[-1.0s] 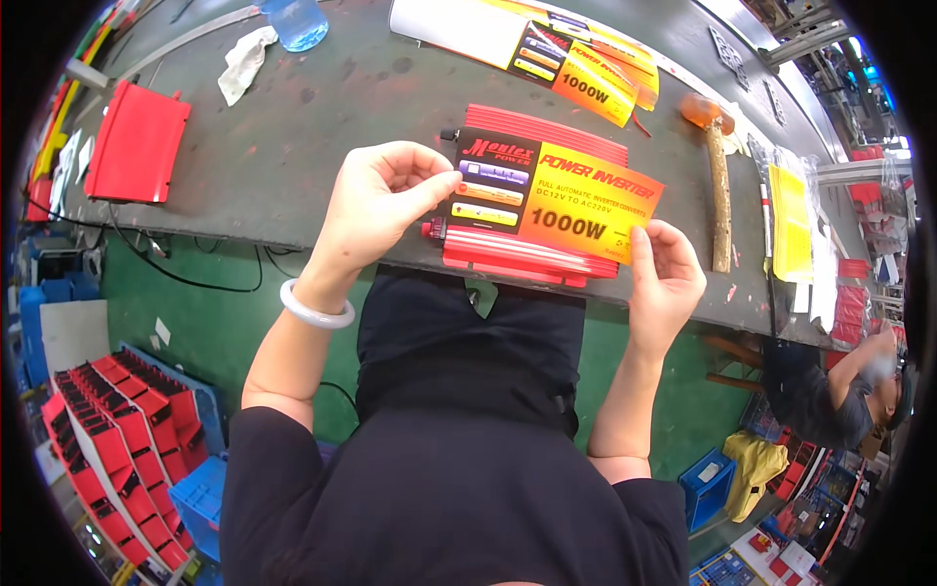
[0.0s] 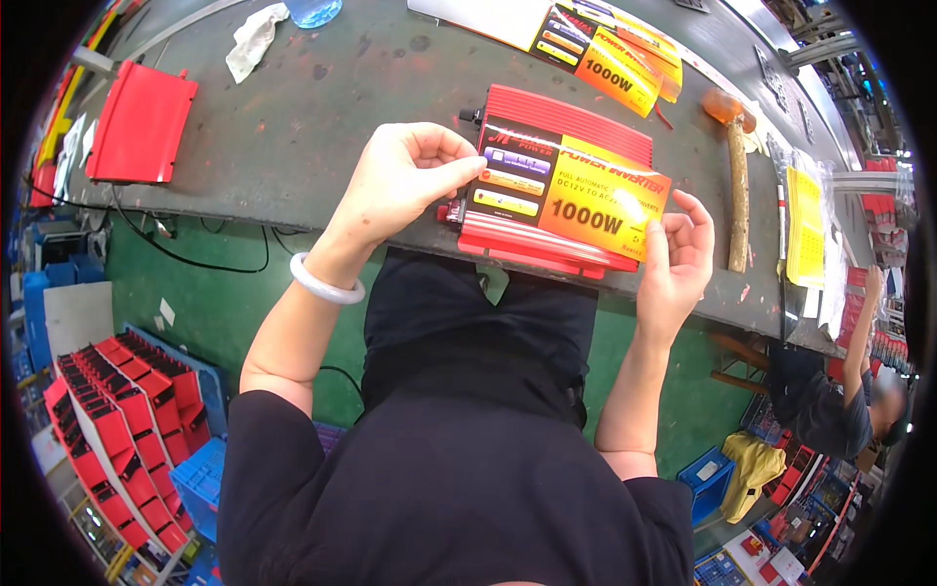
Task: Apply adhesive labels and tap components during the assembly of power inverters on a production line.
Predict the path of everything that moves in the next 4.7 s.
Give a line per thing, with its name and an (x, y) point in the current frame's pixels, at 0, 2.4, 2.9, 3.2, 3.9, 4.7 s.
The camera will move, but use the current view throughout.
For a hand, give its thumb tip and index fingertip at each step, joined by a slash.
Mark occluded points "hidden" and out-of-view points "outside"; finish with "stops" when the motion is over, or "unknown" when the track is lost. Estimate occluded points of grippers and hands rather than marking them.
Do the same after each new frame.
left hand: (479, 164)/(476, 165) (480, 166)/(476, 165) (476, 166)/(470, 167) (473, 163)/(469, 165) (475, 165)/(470, 165) (481, 178)/(506, 117)

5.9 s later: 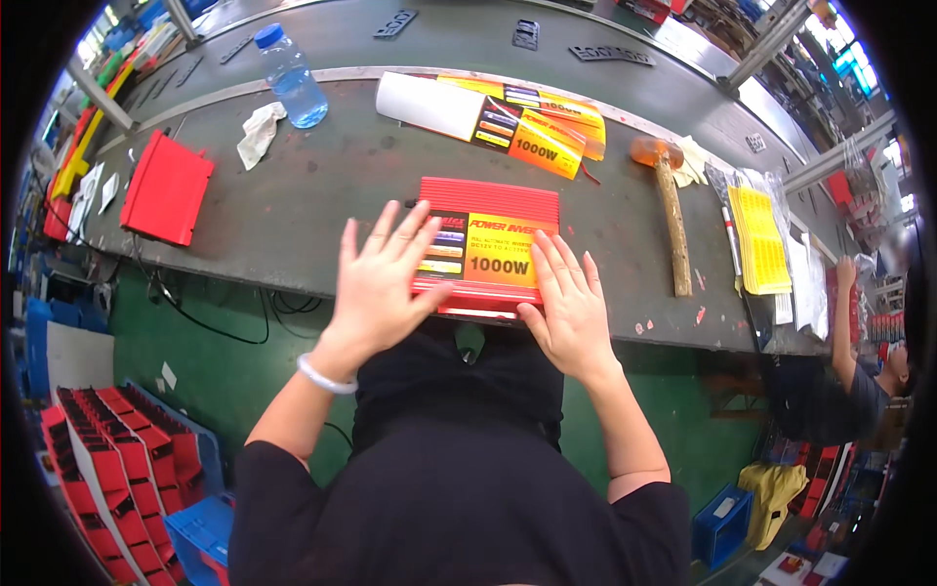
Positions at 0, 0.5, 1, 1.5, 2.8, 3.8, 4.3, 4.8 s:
red power inverter: (485, 246) (485, 246) (481, 238) (745, 221) hidden (813, 285) stops
yellow and black 1000W label: (485, 248) (485, 248) (495, 242) (764, 222) hidden (823, 297) stops
red power inverter: (167, 189) (167, 189) (167, 189) (167, 189) (174, 194) (435, 201) (484, 237) (485, 242)
left hand: (449, 284)/(431, 220) (423, 283)/(437, 236) (415, 257)/(401, 214) (507, 164)/(495, 95) (170, 209)/(150, 224) (359, 233)/(301, 185) (412, 235)/(411, 204) (412, 184)/(401, 155)
right hand: (522, 307)/(542, 248) (512, 307)/(544, 240) (530, 274)/(546, 245) (772, 281)/(765, 256) (757, 159)/(765, 143) (475, 238)/(505, 182) (536, 231)/(545, 238) (490, 119)/(508, 84)

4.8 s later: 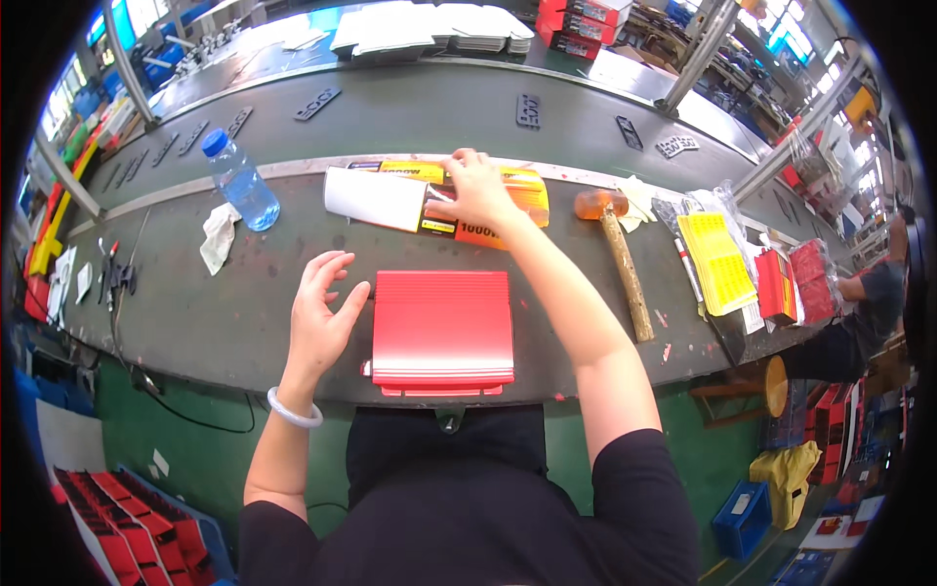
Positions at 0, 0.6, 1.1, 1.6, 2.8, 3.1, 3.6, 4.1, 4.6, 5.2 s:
yellow and black 1000W label: (466, 220) (439, 212) (446, 234) (430, 232) (424, 169) (396, 201) (397, 214) (428, 205) (566, 185) (462, 204)
white label backing sheet: (378, 198) (386, 190) (409, 226) (384, 243) (355, 215) (372, 226) (379, 228) (392, 216) (412, 174) (358, 225)
left hand: (364, 290)/(350, 260) (366, 253)/(354, 212) (387, 255)/(393, 245) (395, 268)/(401, 256) (387, 247)/(398, 239) (394, 262)/(405, 247) (399, 264)/(406, 254) (379, 239)/(391, 236) (334, 185)/(338, 184) (431, 238)/(443, 207)
right hand: (431, 203)/(445, 163) (418, 204)/(426, 193) (421, 196)/(422, 171) (410, 200)/(407, 183) (411, 242)/(415, 227) (415, 258)/(417, 243) (419, 258)/(418, 245) (455, 223)/(450, 224) (631, 215)/(618, 190) (441, 279)/(438, 254)

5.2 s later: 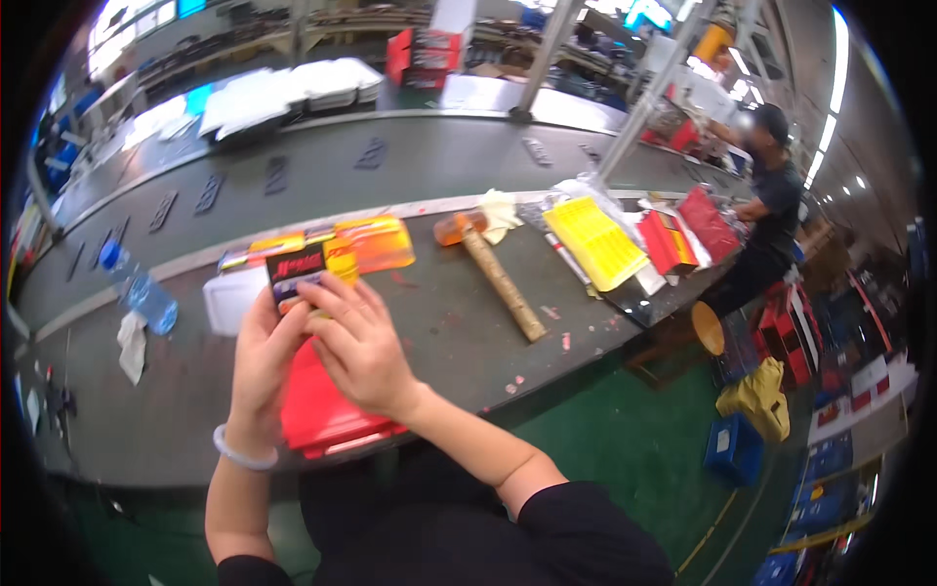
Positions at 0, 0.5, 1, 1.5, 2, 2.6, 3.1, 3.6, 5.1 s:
yellow and black 1000W label: (312, 270) (323, 331) (323, 361) (285, 368) (312, 391) (320, 396) (320, 397) (336, 392) (317, 396)
left hand: (299, 306)/(305, 274) (237, 338)/(238, 313) (217, 361)/(226, 339) (242, 369)/(243, 357) (278, 396)/(277, 397) (289, 401)/(290, 406) (290, 399)/(292, 404) unknown
right hand: (318, 340)/(308, 318) (382, 323)/(380, 326) (385, 351)/(392, 343) (424, 319)/(431, 308) (419, 372)/(427, 337) (421, 374)/(424, 344) (421, 373)/(423, 344) (420, 373)/(422, 344) (417, 376)/(417, 349)

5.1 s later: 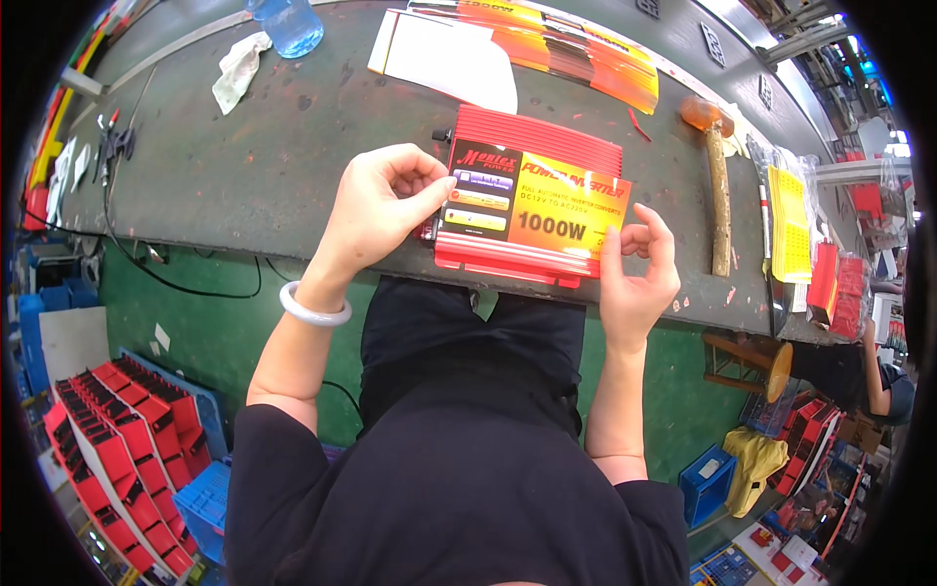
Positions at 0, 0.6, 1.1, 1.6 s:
yellow and black 1000W label: (533, 201) (548, 201) (573, 219) (573, 219)
left hand: (449, 184)/(442, 186) (448, 185)/(441, 179) (448, 218)/(467, 173) (432, 210)/(454, 153)
right hand: (613, 233)/(636, 207) (610, 231)/(632, 204) (493, 252)/(532, 177) (517, 272)/(567, 185)

